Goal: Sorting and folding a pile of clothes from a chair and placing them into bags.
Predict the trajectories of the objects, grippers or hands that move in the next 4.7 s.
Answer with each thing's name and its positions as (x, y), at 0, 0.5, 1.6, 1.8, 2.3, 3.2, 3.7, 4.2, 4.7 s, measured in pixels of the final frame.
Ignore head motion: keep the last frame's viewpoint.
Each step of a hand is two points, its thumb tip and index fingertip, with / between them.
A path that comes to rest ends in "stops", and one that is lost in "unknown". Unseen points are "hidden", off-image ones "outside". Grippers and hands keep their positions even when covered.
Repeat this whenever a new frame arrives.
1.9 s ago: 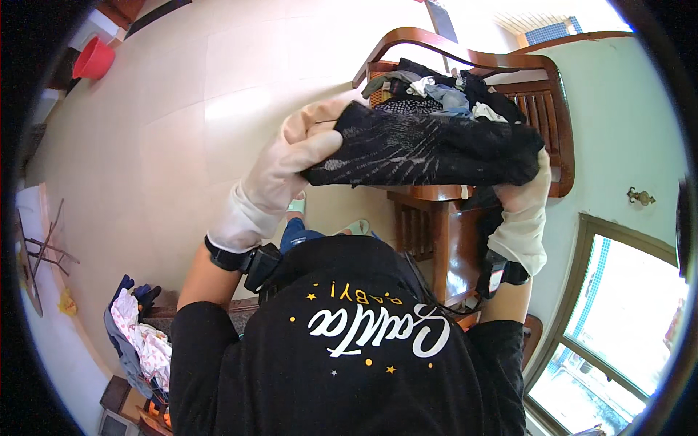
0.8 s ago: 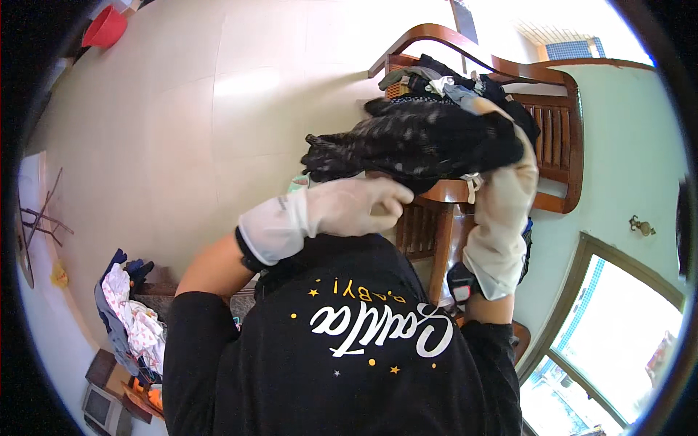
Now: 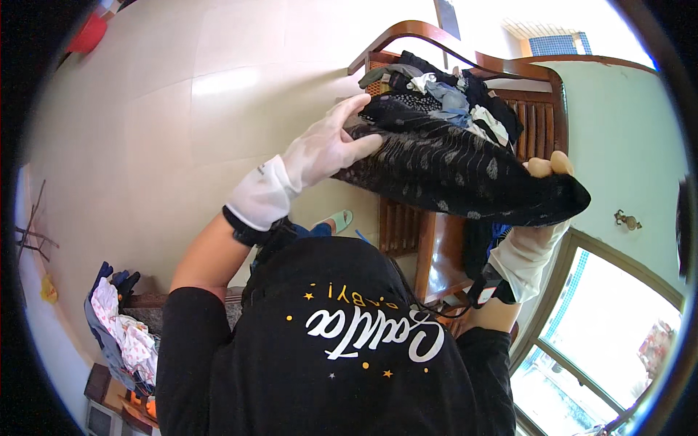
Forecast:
black patterned garment: (453, 174) (392, 154) (430, 154) (452, 169) (475, 162) (310, 118) (279, 172) (360, 214) (362, 210)
left hand: (371, 138)/(365, 98) (298, 94)/(304, 91) (408, 250)/(416, 244) (420, 258)/(428, 253) (424, 199)/(437, 161) (108, 52)/(120, 28) (72, 116)/(123, 64) (262, 266)/(315, 241) (266, 254)/(284, 255)
right hand: (563, 200)/(552, 154) (498, 174)/(490, 149) (522, 140)/(514, 111) (538, 140)/(520, 114) (542, 157)/(528, 131) (427, 173)/(422, 153) (415, 212)/(407, 197) (472, 198)/(456, 185) (472, 217)/(472, 204)

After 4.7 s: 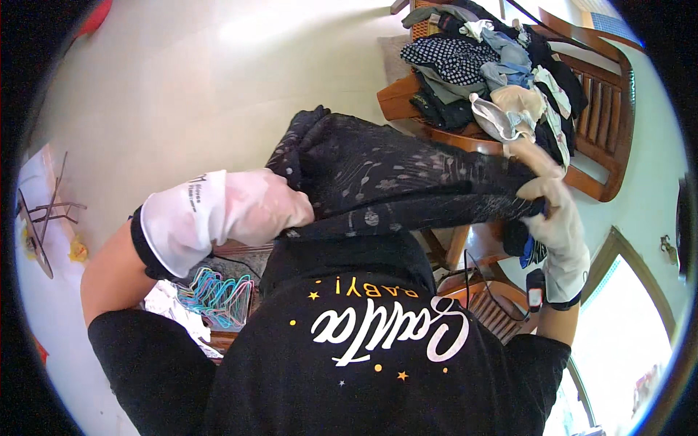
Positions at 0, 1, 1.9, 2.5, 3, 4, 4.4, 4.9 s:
black patterned garment: (393, 180) (360, 149) (381, 147) (385, 115) (421, 197) (415, 164) (358, 113) (338, 95)
left hand: (274, 223)/(295, 223) (260, 177)/(279, 174) (214, 142)/(191, 147) (315, 114)/(329, 122) (408, 122)/(413, 114) (374, 101)/(383, 42) (319, 80)/(327, 16) (276, 130)/(294, 47)
right hand: (526, 207)/(530, 195) (477, 228)/(490, 214) (560, 187)/(568, 177) (473, 62)/(457, 41) (386, 190)/(353, 99) (493, 85)/outside (380, 163)/(388, 115) (353, 158)/(426, 56)

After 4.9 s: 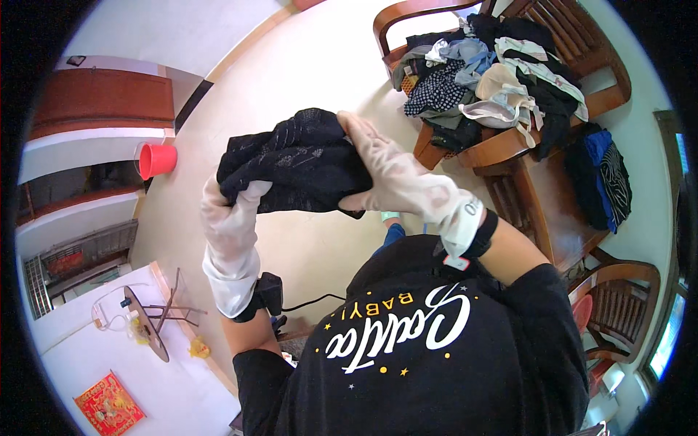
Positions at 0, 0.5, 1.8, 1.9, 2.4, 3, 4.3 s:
black patterned garment: (297, 163) (288, 156) (431, 14) outside (526, 100) (515, 100) (530, 83)
left hand: (264, 180)/(258, 157) (233, 173)/(224, 147) outside unknown
right hand: (346, 194)/(342, 119) (369, 142)/(356, 117) (514, 35)/(517, 21) unknown

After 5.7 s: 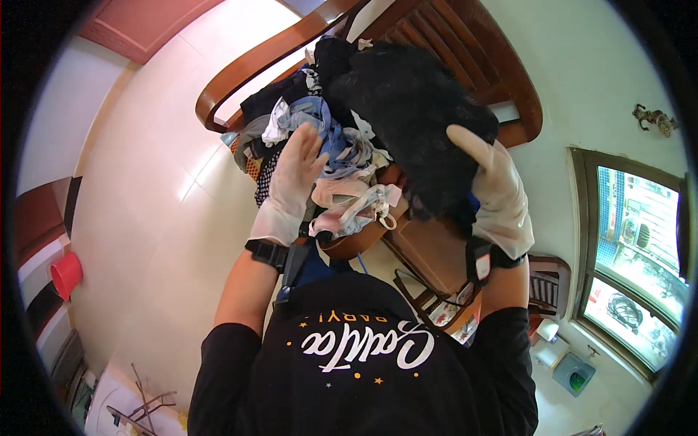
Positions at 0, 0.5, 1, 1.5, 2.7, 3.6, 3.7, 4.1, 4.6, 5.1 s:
black patterned garment: (420, 120) (372, 169) (358, 174) (376, 206) (508, 208) stops
beige and white bras: (351, 205) (351, 205) (351, 205) (351, 205) (351, 205) (343, 194) (343, 189) (351, 187) stops
light blue garment: (333, 140) (333, 140) (333, 140) (333, 140) (333, 140) (333, 140) (333, 140) (333, 140) (304, 123) (340, 123)
left hand: (294, 137)/(310, 127) (330, 147)/(365, 148) (320, 167)/(354, 172) (354, 193)/(365, 185) (342, 194)/(341, 187) (288, 218)/(287, 216) (287, 218)/(286, 216) (280, 214)/(282, 212) (289, 204)/(292, 203) (289, 204)/(288, 204)
right hand: (462, 155)/(445, 129) (415, 174)/(405, 152) (415, 174)/(413, 158) (433, 235)/(404, 224) (492, 232)/(483, 223) (356, 178)/(355, 173) (360, 167)/(359, 164) (365, 166)/(363, 152) (322, 160)/(311, 144) (376, 146)/(381, 137)

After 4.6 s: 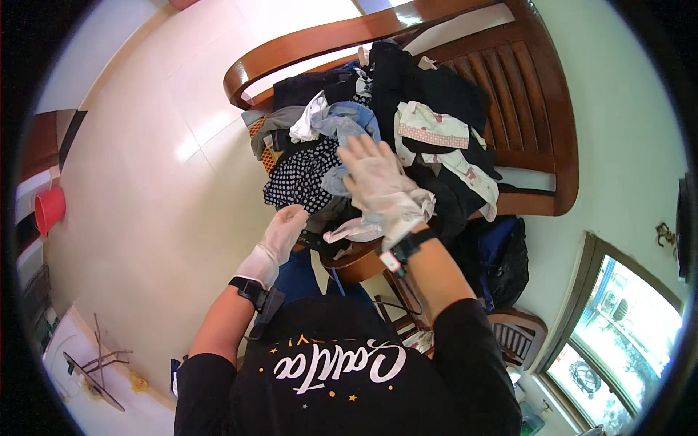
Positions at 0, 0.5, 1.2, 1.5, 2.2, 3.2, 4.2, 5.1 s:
black and white polka-dot garment: (302, 178) (302, 178) (314, 170) (385, 136) (454, 176) (418, 199) (513, 226) (408, 161)
light blue garment: (349, 133) (383, 142) (380, 127) stops
left hand: (303, 212)/(305, 209) (303, 210)/(299, 207) (277, 215)/(276, 213) (296, 204)/(297, 202) (340, 200)/(349, 200) (334, 218)/(334, 213) (358, 220)/(370, 195) (312, 188)/(317, 183)
right hand: (352, 176)/(344, 154) (408, 173)/(415, 165) (353, 158)/(359, 157) (460, 137)/(453, 125) (417, 230)/(416, 222) (501, 213)/(497, 196) unknown

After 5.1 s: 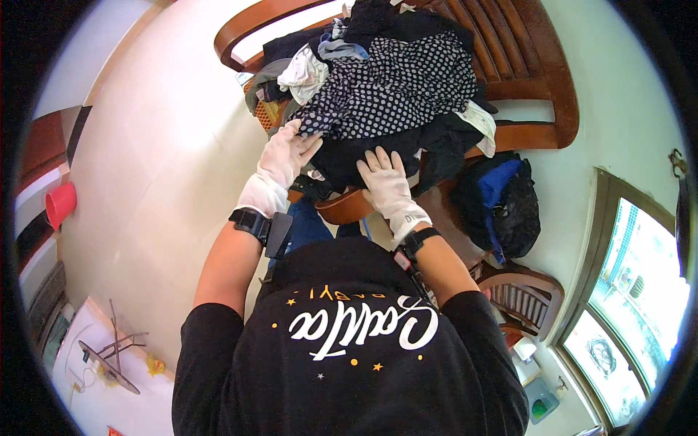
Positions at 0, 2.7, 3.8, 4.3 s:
black and white polka-dot garment: (387, 93) (298, 129) (266, 373) (317, 353)
left hand: (292, 124)/(299, 122) (264, 170)/(300, 155) (288, 403)/(277, 395) (382, 373)/(374, 372)
right hand: (364, 189)/(364, 164) (434, 145)/(426, 119) (237, 349)/(245, 342) (294, 364)/(305, 350)

